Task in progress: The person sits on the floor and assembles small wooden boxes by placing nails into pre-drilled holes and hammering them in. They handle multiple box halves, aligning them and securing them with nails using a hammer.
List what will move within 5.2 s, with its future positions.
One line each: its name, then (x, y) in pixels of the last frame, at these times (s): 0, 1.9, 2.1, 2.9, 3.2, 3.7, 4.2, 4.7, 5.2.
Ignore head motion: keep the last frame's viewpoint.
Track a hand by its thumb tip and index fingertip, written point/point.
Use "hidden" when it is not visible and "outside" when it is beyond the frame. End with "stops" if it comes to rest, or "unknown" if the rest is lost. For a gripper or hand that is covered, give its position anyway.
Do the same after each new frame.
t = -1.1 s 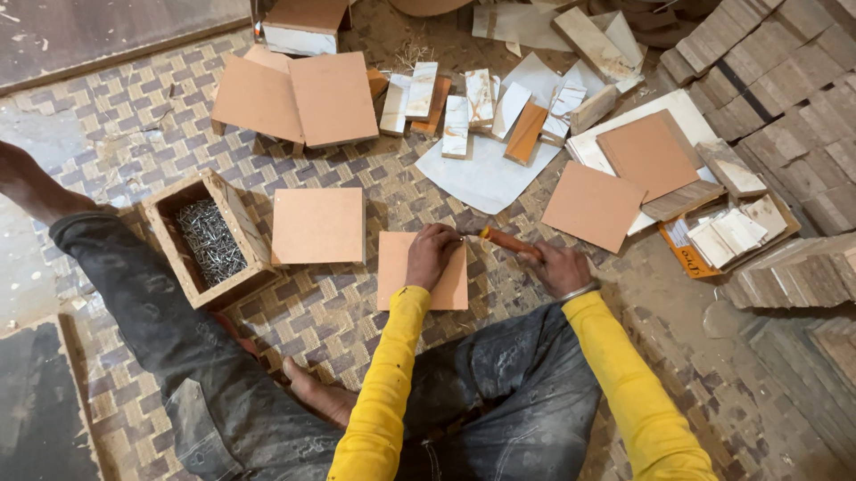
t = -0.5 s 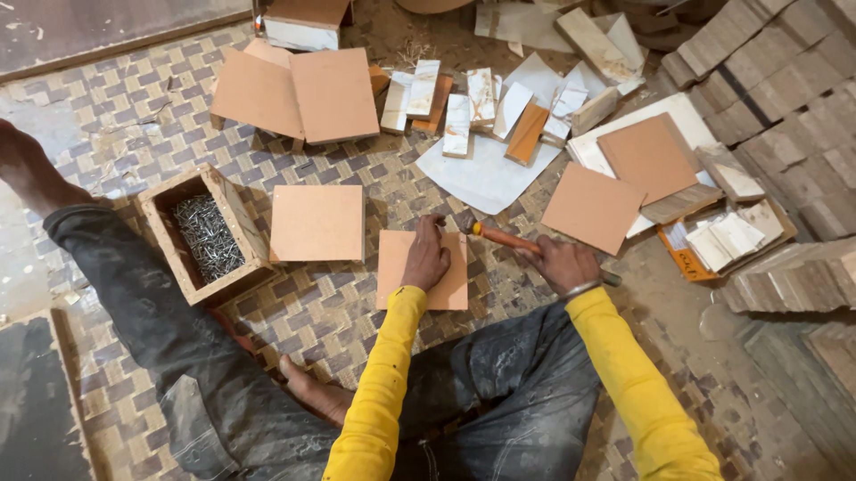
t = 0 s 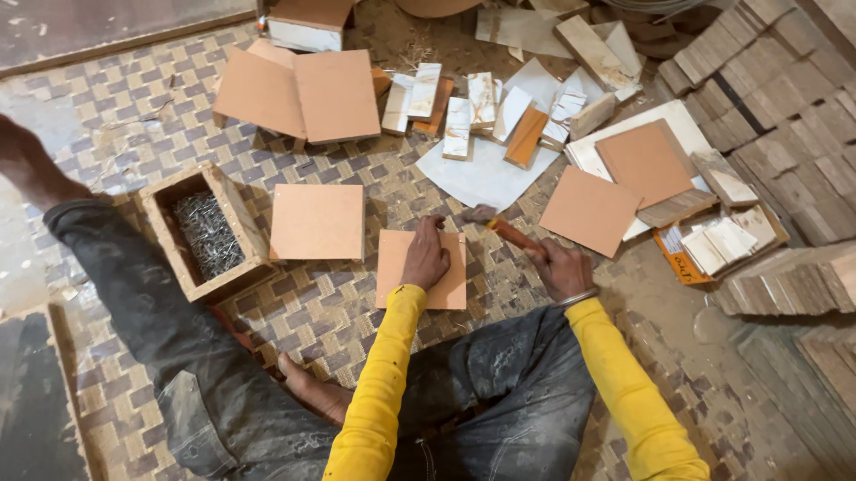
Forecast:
wooden-handled hammer: (516, 237) (513, 267) (517, 267) (562, 283) stops
tan box half with two white sides: (421, 270) (439, 236) (411, 98) (386, 13) stops
square tan panel: (590, 211) (590, 211) (590, 211) (590, 259) (582, 272) (579, 275) (553, 236) (491, 237) (525, 234)
white marble-patterned wood strip: (457, 128) (457, 128) (458, 130) (461, 139) (471, 95) (473, 146) (473, 267) stops
white marble-patterned wood strip: (481, 100) (481, 100) (481, 100) (481, 100) (488, 105) (479, 162) (480, 203) (492, 207) (503, 211)
white laminated chipboard strip: hidden hidden hidden hidden hidden (496, 153) (494, 176) (411, 194) (454, 217)
left hand: (441, 248)/(441, 219) (433, 249)/(424, 238) (417, 136)/(413, 134) (451, 178)/(452, 161) (502, 145)/(472, 103) (482, 213)/(478, 168) (487, 233)/(477, 204) (417, 239)/(388, 210) (476, 276)/(469, 222)
right hand: (524, 249)/(539, 251) (516, 274)/(522, 254) (504, 255)/(516, 237) (553, 237)/(589, 221) (556, 245)/(591, 239) (556, 244)/(589, 239) (579, 185)/(587, 206) (513, 185)/(516, 197) (575, 247)/(571, 245)

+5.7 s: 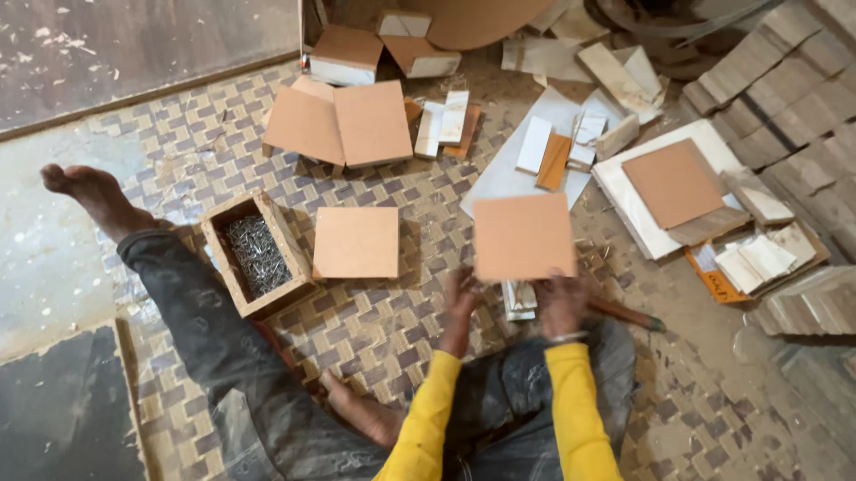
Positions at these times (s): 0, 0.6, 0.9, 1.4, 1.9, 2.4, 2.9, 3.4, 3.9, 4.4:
square tan panel: (524, 238) (409, 251) (411, 251) (408, 255) (408, 255) (411, 253) (425, 250) stops
white laminated chipboard strip: (511, 293) (511, 293) (513, 268) (493, 276) (472, 263) (465, 262) (461, 261) (459, 270) hidden hidden
left hand: (480, 291)/(464, 263) (410, 275)/(410, 268) (410, 273)/(415, 271) (401, 280)/(404, 273) (400, 279)/(405, 273) (406, 279)/(407, 272) (424, 272)/(428, 267) (425, 266)/(423, 259) stops
right hand: (553, 269)/(563, 258) (479, 284)/(487, 263) (506, 296)/(542, 263) (483, 281)/(475, 285) (490, 256)/(480, 252) (475, 287)/(490, 248) (452, 291)/(470, 254) (454, 283)/(468, 278) stops

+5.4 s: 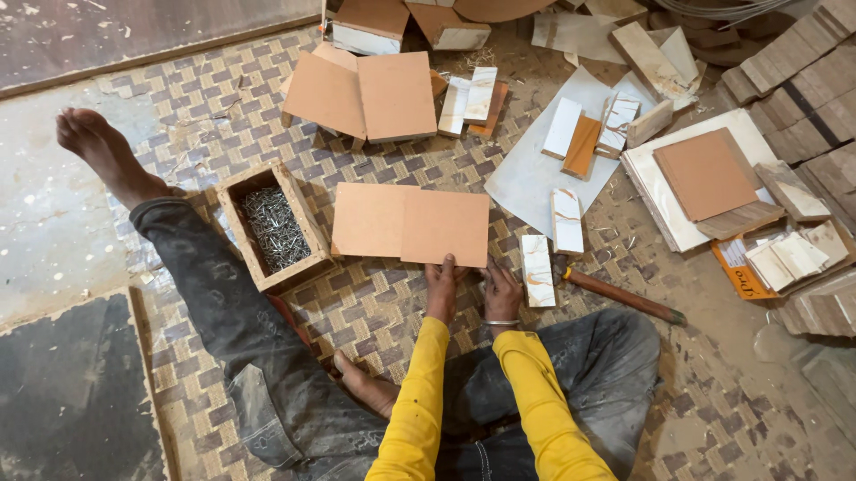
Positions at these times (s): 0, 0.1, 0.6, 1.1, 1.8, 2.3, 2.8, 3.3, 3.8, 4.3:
small bunch of nails: hidden hidden hidden hidden hidden hidden (287, 232) (428, 219) (433, 224) (433, 224)
left hand: (450, 250)/(444, 241) (451, 249)/(446, 240) (450, 245)/(447, 236) (449, 244)/(444, 235) (417, 259)/(415, 260) (301, 218)/(307, 211) (290, 219)/(295, 219) (441, 217)/(438, 211) (407, 201)/(408, 192) (457, 248)/(460, 240)
right hand: (488, 270)/(488, 248) (488, 268)/(488, 247) (483, 262)/(486, 251) (484, 264)/(485, 253) (482, 271)/(484, 254) (493, 260)/(493, 245) (489, 265)/(490, 248) (479, 276)/(481, 256) (473, 273)/(476, 256) (477, 273)/(475, 260)

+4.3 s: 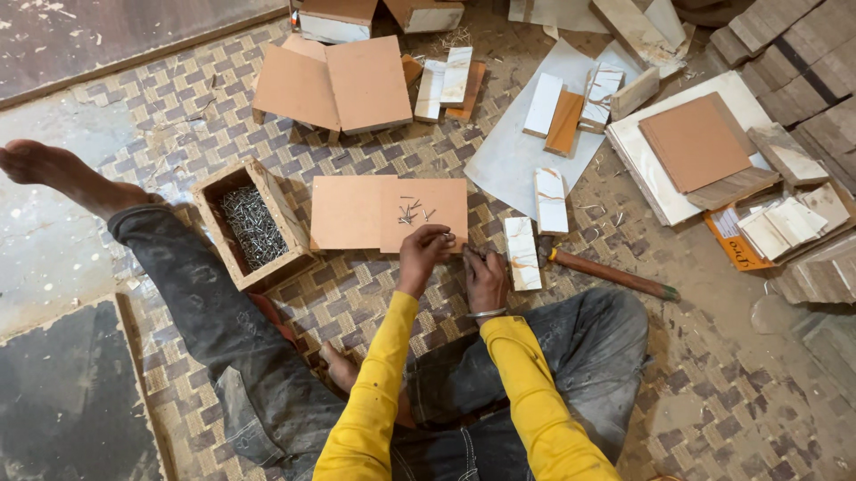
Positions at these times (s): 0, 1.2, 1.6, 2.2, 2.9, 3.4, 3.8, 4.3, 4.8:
wooden-handled hammer: (606, 273) (606, 273) (606, 273) (610, 264) (526, 248) stops
left hand: (445, 235)/(449, 227) (462, 247)/(463, 241) (459, 245)/(462, 239) (461, 242)/(462, 238) (462, 245)/(464, 236) (465, 245)/(466, 234) (466, 243)/(468, 236) (466, 243)/(467, 235) (453, 247)/(458, 231)
right hand: (467, 259)/(465, 246) (473, 261)/(475, 257) (477, 257)/(483, 256) (608, 271)/(609, 253) (531, 259)/(544, 249) (535, 254)/(556, 258) (538, 251)/(555, 253) (536, 250)/(552, 254) (534, 257)/(556, 255)

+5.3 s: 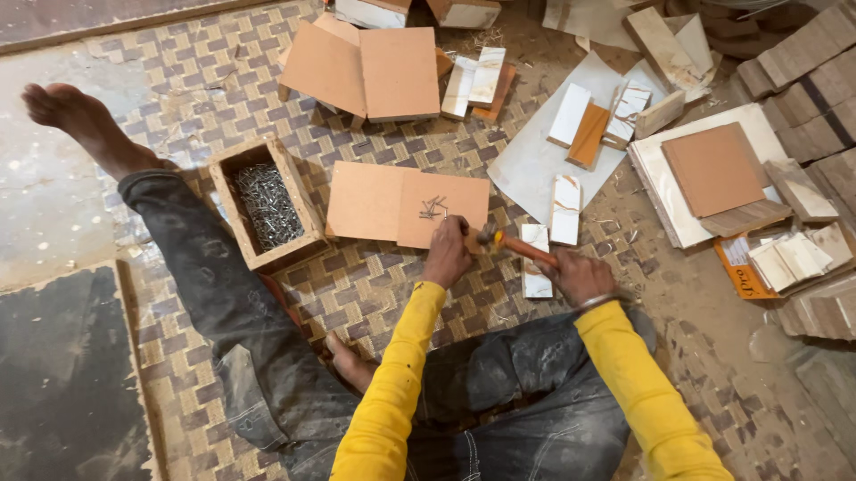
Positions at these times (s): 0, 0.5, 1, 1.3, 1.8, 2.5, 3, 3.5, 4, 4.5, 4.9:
wooden-handled hammer: (534, 253) (531, 261) (546, 242) (547, 233) (553, 250) (587, 250) (583, 259) stops
small bunch of nails: (433, 208) (433, 208) (433, 208) (433, 208) (433, 208) (433, 208) (441, 217) (389, 204) stops
left hand: (460, 245)/(464, 226) (462, 243)/(464, 225) (462, 237)/(463, 222) (466, 238)/(466, 219) (466, 236)/(466, 217) (488, 249)/(475, 227) (493, 235)/(491, 205) (418, 211)/(411, 174) (393, 205)/(392, 195) (381, 193)/(376, 192) (383, 208)/(377, 196)
right hand: (540, 265)/(560, 264) (532, 271)/(557, 271) (544, 247)/(536, 231) (551, 245)/(568, 244) (548, 258)/(567, 255) (574, 252)/(601, 252) (508, 221)/(515, 209) (480, 225)/(484, 219) (442, 237)/(441, 206) (437, 230)/(439, 201) (438, 319)/(444, 302)

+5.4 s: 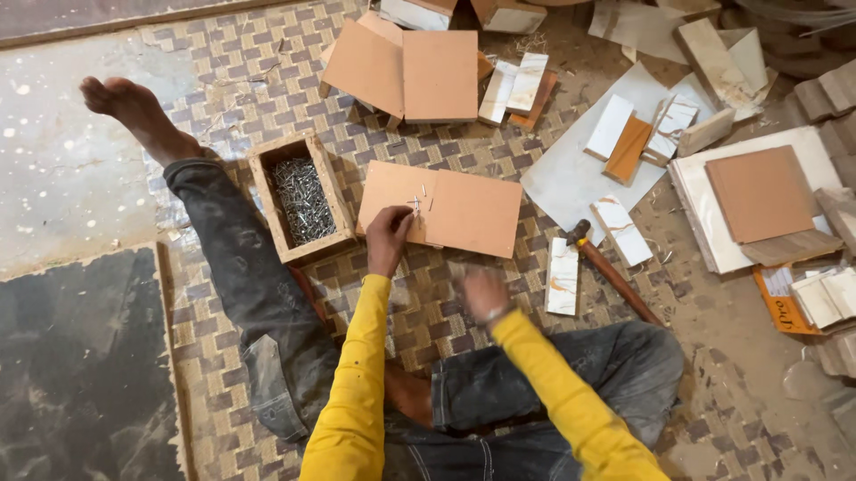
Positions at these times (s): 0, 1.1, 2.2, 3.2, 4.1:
square tan panel: (475, 214) (475, 214) (510, 240) (486, 234) (485, 235)
left hand: (412, 214)/(408, 208) (412, 202)/(411, 193) (423, 198)/(420, 187) (442, 248)/(445, 252) (490, 253)/(488, 251)
right hand: (461, 282)/(464, 282) (443, 180)/(443, 177) (510, 261)/(512, 250) (517, 246)/(525, 231) (578, 258)/(563, 262)

